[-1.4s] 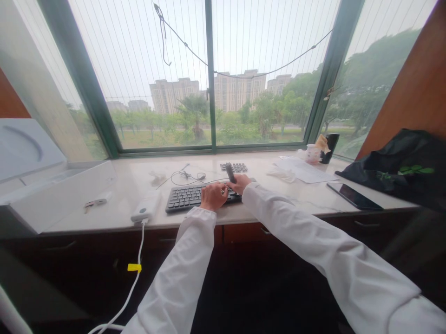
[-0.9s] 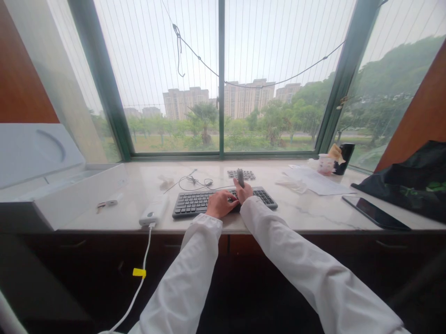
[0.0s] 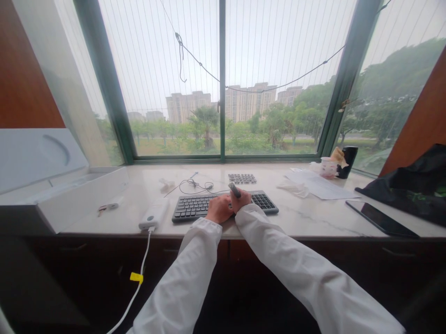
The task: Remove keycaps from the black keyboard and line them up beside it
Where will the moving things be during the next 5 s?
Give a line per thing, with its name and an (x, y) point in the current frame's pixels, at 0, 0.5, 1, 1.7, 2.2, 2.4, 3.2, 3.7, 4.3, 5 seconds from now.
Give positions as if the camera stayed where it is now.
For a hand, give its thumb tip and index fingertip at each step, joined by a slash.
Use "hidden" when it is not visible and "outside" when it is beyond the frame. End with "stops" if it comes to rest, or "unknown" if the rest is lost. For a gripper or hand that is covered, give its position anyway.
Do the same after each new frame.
gray handheld prying tool: (236, 191) (267, 178) (248, 175) (257, 183) stops
wide black keycap: hidden hidden (232, 191) (232, 189) (225, 175) (226, 175) (228, 181) stops
left hand: (235, 206)/(233, 204) (241, 200)/(240, 196) (233, 194)/(232, 190) (233, 193)/(230, 189) (224, 178)/(221, 176) (225, 178)/(223, 176) (227, 183)/(225, 180) (225, 184)/(224, 181) (230, 183)/(228, 181) (229, 179)/(226, 177)
right hand: (230, 191)/(231, 199) (254, 173)/(255, 186) (246, 176)/(249, 182) (260, 184)/(260, 187) stops

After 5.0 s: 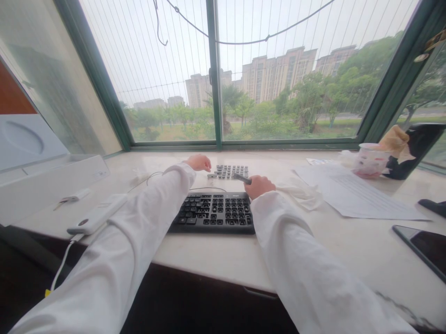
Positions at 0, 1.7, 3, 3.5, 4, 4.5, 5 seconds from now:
right hand: (247, 183)/(249, 185) (247, 184)/(249, 185) (246, 187)/(258, 188) (243, 185)/(253, 187) stops

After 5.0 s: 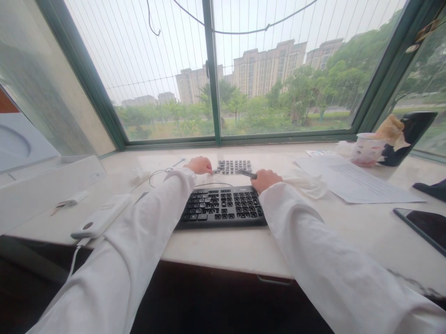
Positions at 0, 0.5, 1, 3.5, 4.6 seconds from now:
gray handheld prying tool: (249, 174) (249, 174) (249, 174) (257, 159) (240, 174)
left hand: (213, 172)/(211, 171) (215, 170)/(213, 170) (214, 170)/(212, 168) (190, 177)/(184, 180) (226, 197)/(224, 201)
right hand: (253, 179)/(257, 180) (253, 179)/(257, 179) (253, 179)/(257, 180) (253, 161)/(257, 169) (234, 160)/(232, 181)

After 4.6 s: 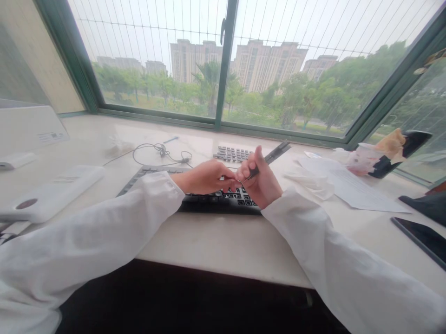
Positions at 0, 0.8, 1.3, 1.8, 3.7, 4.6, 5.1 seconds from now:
gray handheld prying tool: (268, 160) (263, 166) (254, 162) hidden (252, 166) (257, 169) (237, 178)
left hand: (239, 186)/(233, 191) (228, 203)/(224, 202) (225, 203)/(223, 201) (226, 203)/(223, 201) (223, 206)/(225, 203) (224, 207)/(224, 202) (220, 209)/(224, 202)
right hand: (267, 140)/(253, 167) (248, 155)/(248, 181) (239, 156)/(235, 174) unknown

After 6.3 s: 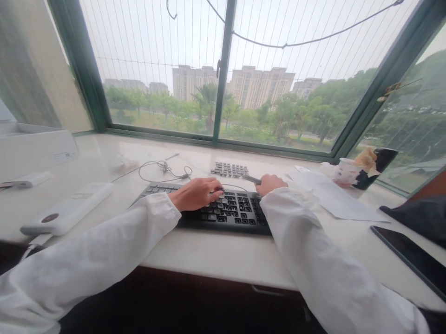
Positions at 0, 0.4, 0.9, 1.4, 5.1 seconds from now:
gray handheld prying tool: (254, 180) (251, 180) (247, 178) (244, 179) (264, 163)
small black keycap: (218, 189) (214, 179) (211, 171) (211, 172) hidden
left hand: (222, 193)/(221, 192) (213, 181)/(211, 179) (213, 172)/(210, 171) (215, 173)/(211, 172) (223, 193)/(222, 193)
right hand: (257, 186)/(262, 185) (256, 187)/(258, 184) (253, 187)/(253, 181) (250, 188)/(251, 183) (251, 158)/(252, 175)

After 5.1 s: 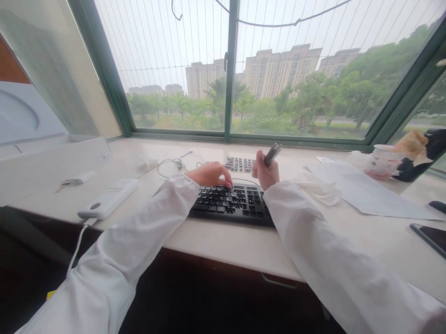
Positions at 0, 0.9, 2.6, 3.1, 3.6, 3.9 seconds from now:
gray handheld prying tool: (271, 156) (251, 156) (246, 157) (246, 159) (240, 157) (252, 158)
right hand: (257, 151)/(259, 168) (242, 147)/(245, 166) (234, 155)/(240, 166) (235, 155)/(235, 169) (230, 153)/(235, 170) (240, 151)/(245, 166)

